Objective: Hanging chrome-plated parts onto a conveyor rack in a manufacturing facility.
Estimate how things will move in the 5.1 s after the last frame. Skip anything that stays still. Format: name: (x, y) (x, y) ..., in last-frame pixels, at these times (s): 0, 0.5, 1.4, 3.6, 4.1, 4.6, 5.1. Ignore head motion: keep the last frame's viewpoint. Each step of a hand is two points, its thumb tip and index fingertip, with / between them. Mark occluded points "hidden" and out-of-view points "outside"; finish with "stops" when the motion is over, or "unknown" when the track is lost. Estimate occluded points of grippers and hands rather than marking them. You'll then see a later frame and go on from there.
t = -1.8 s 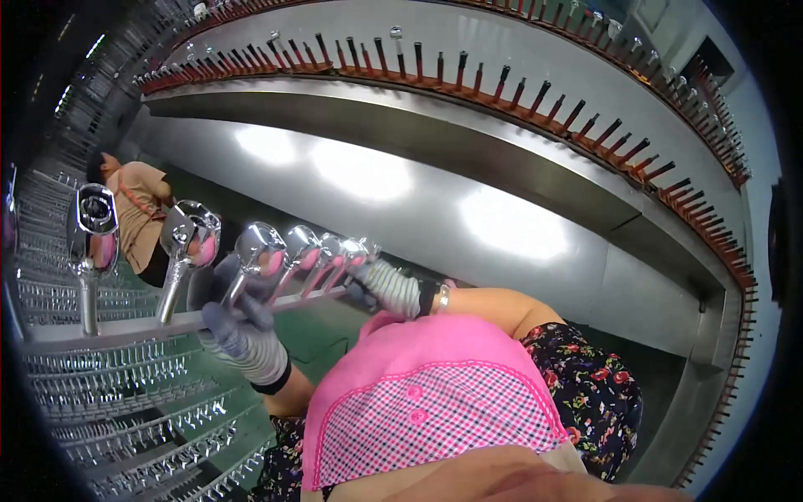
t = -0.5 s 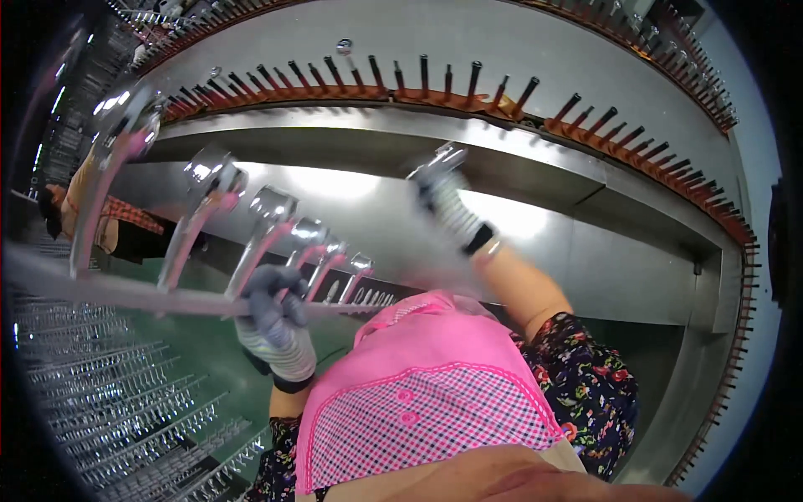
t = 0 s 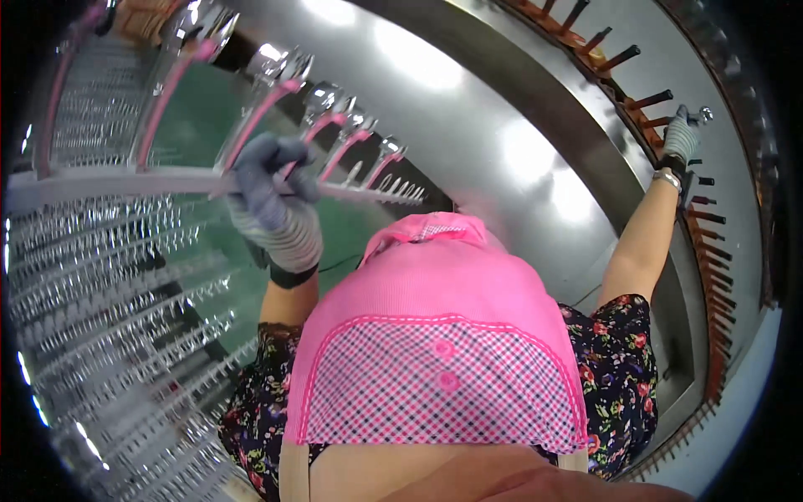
long grey pegged rack: (232, 182) (236, 189) (342, 223) (233, 90) (192, 209) (344, 120) (211, 274)
chrome-plated part: (699, 118) (615, 15) hidden hidden hidden hidden hidden
chrome-plated part: (385, 158) (441, 152) (622, 99) outside stops
chrome-plated part: (350, 139) (486, 132) (764, 222) (460, 42) (675, 128) (691, 109) (691, 109)
chrome-plated part: (320, 115) (348, 112) (521, 138) (414, 24) (313, 122) (551, 188) (328, 203)
chrome-plated part: (267, 97) (305, 80) (669, 128) outside (282, 100) (513, 134) (317, 246)
chrome-plated part: (179, 65) (195, 67) (276, 14) outside (198, 97) (444, 53) (199, 147)
chrome-plated part: (68, 65) hidden hidden hidden (118, 73) outside (94, 123)
left hand: (241, 167)/(264, 138) (267, 161)/(283, 140) (381, 190)/(392, 156) (277, 90)/(302, 40) (206, 186)/(223, 134) (376, 154)/(376, 107) (220, 279)/(222, 195)
right hand: (675, 106)/(674, 117) (377, 183)/(367, 189) (582, 93)/(577, 103) (361, 120)/(340, 145) (658, 104)/(648, 110) (477, 142)/(465, 129) (565, 4)/outside

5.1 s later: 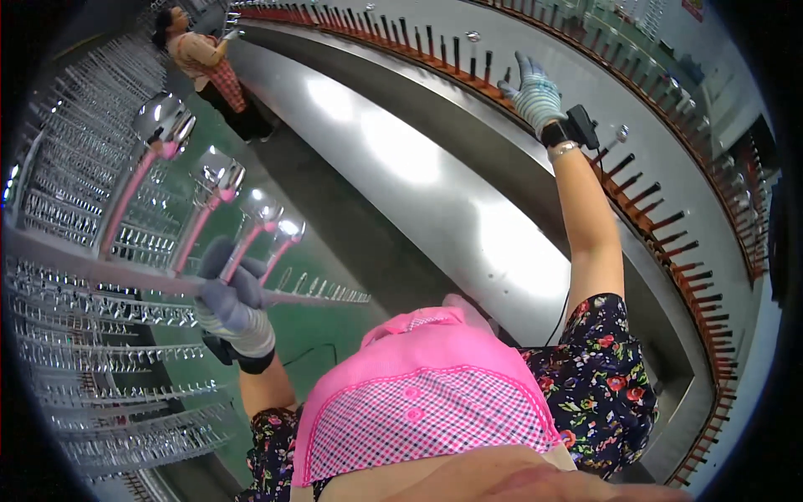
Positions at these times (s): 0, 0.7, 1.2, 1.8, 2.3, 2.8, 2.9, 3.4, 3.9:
long grey pegged rack: (201, 289) (195, 400) (213, 365) (279, 200) (222, 232) (316, 180) (325, 173) (310, 186) (334, 181)
chrome-plated part: (284, 242) (253, 317) (272, 287) (361, 165) (625, 136) (550, 91) stops
chrome-plated part: (253, 227) (203, 299) (226, 266) (353, 148) (301, 167) (364, 155) (380, 146) (630, 147) (521, 78)
chrome-plated part: (210, 198) (171, 326) (197, 280) (340, 136) (274, 167) (372, 136) (384, 142) (366, 151) (383, 147)
chrome-plated part: (147, 157) (105, 324) (131, 270) (334, 87) (250, 119) (381, 87) (396, 94) (375, 106) (398, 106)
left hand: (206, 287)/(219, 239) (201, 395)/(227, 356) (219, 360)/(226, 312) (296, 208)/(307, 177) (242, 229)/(250, 205) (318, 197)/(326, 180) (330, 191)/(337, 172) (327, 198)/(334, 181) (339, 193)/(351, 180)
right hand: (503, 84)/(517, 54) (508, 89)/(522, 80) (472, 73)/(483, 53) (330, 200)/(321, 231) (598, 128)/(596, 139) (409, 201)/(394, 200) (369, 177)/(346, 189) (613, 141)/(608, 152) (404, 176)/(392, 173)

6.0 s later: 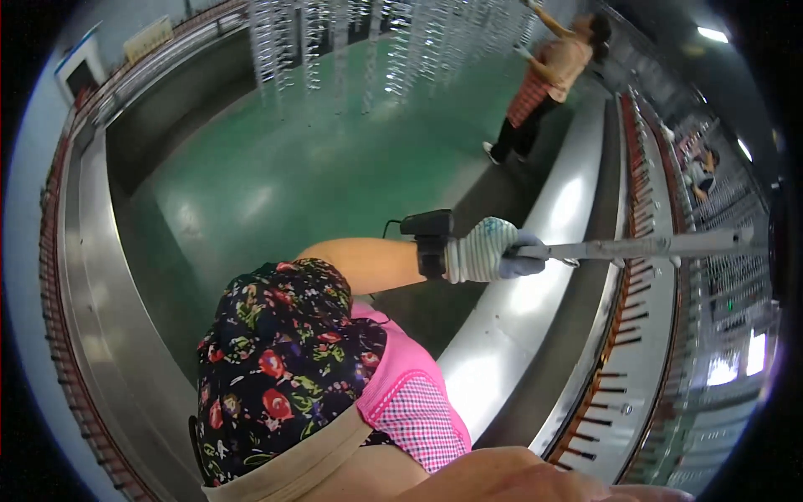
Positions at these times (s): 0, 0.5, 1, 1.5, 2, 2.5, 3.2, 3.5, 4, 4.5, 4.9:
long grey pegged rack: (583, 250) (501, 184) (513, 182) (453, 60) outside outside (306, 87) (306, 87) hidden hidden hidden
left hand: (542, 267)/(543, 255) (506, 211)/(532, 231) (439, 141)/(441, 108) (271, 240)/(274, 236) (278, 249)/(280, 244) (289, 276)/(290, 271) (240, 295)/(241, 287) (225, 283)/(227, 275) (264, 234)/(266, 224) (260, 164)/(265, 157) (384, 48)/(399, 46)
right hand: (551, 446)/(564, 447) (463, 317)/(463, 290) (469, 270)/(462, 264) (451, 78)/(451, 67) outside outside (301, 123)/(317, 82) (291, 274)/(284, 247) (328, 275)/(327, 268) (375, 122)/(391, 108) (471, 68)/(502, 67)

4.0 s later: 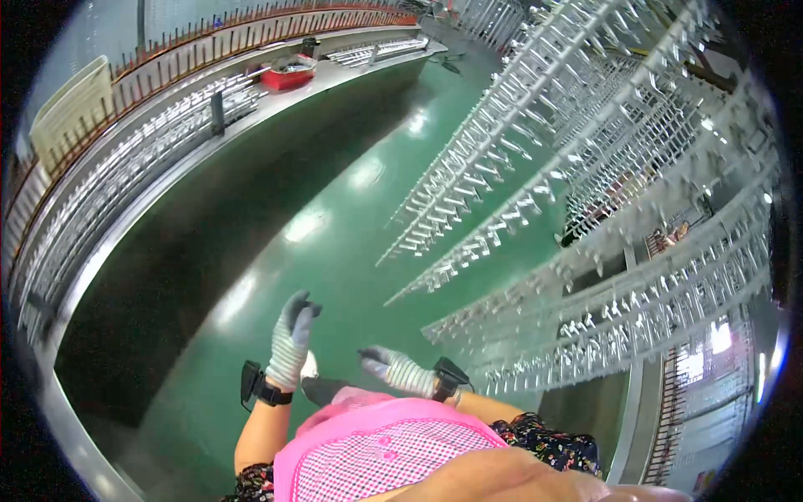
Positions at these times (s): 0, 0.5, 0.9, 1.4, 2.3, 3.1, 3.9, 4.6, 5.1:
long rack of chrome parts: hidden hidden (563, 173) (559, 191) (524, 81) (348, 33) (368, 26) (358, 19) (367, 23)
long rack of chrome parts: hidden hidden hidden hidden hidden hidden (540, 123) (504, 72) (461, 74)
left hand: (308, 310)/(304, 293) (322, 230)/(322, 217) (487, 137)/(496, 137) (568, 194)/(574, 197) (544, 77)/(564, 79) (361, 33)/(370, 29) (376, 20)/(383, 28) (371, 15)/(380, 19) (378, 17)/(386, 21)
right hand: (367, 360)/(360, 348) (450, 212)/(465, 198) (550, 183)/(576, 190) (548, 210)/(580, 225) (580, 235)/(599, 247) (490, 95)/(508, 89) (538, 115)/(549, 126) (517, 62)/(519, 64) (453, 61)/(453, 58)

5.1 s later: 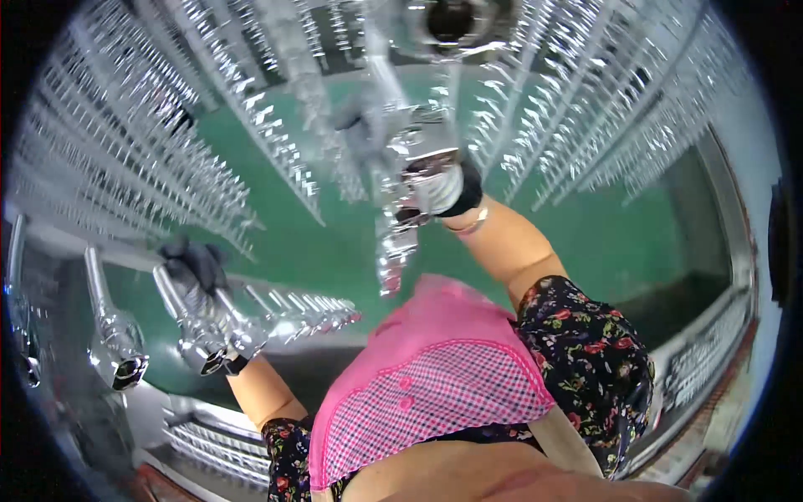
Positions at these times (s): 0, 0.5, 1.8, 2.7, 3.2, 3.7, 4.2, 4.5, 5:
long rack of chrome parts: (182, 289) (190, 300) (219, 188) outside hidden hidden hidden hidden hidden
long rack of chrome parts: (408, 138) (488, 95) (471, 179) (743, 125) (765, 165) (734, 136) (727, 94) (729, 98) hidden
left hand: (172, 272)/(180, 237) (168, 284)/(183, 255) (206, 177)/(211, 166) outside unknown
right hand: (364, 128)/(345, 108) (467, 76)/(470, 62) (477, 165)/(479, 151) (750, 128)/(737, 113) unknown

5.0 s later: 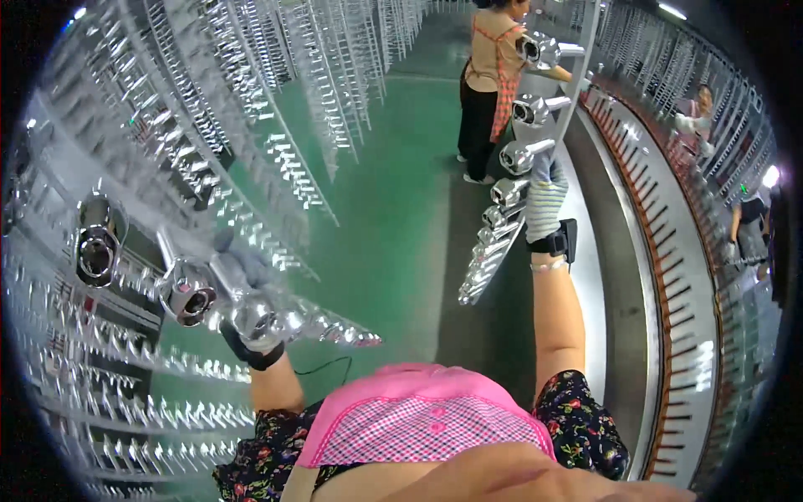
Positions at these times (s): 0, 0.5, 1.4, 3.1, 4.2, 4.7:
long rack of chrome parts: (226, 282) (215, 244) (197, 285) (426, 105) (353, 127) (324, 144)
long rack of chrome parts: (537, 157) (532, 121) (500, 87) hidden hidden hidden
left hand: (220, 282)/(229, 258) (205, 236)/(227, 197) (191, 280)/(195, 241) (415, 86)/(411, 89) (293, 96)/(256, 80) (245, 115)/(225, 90)
right hand: (543, 147)/(531, 146) (532, 112)/(532, 113) (499, 96)/(501, 97) (484, 144)/(482, 142) (596, 58)/(598, 66) (504, 165)/(500, 158)

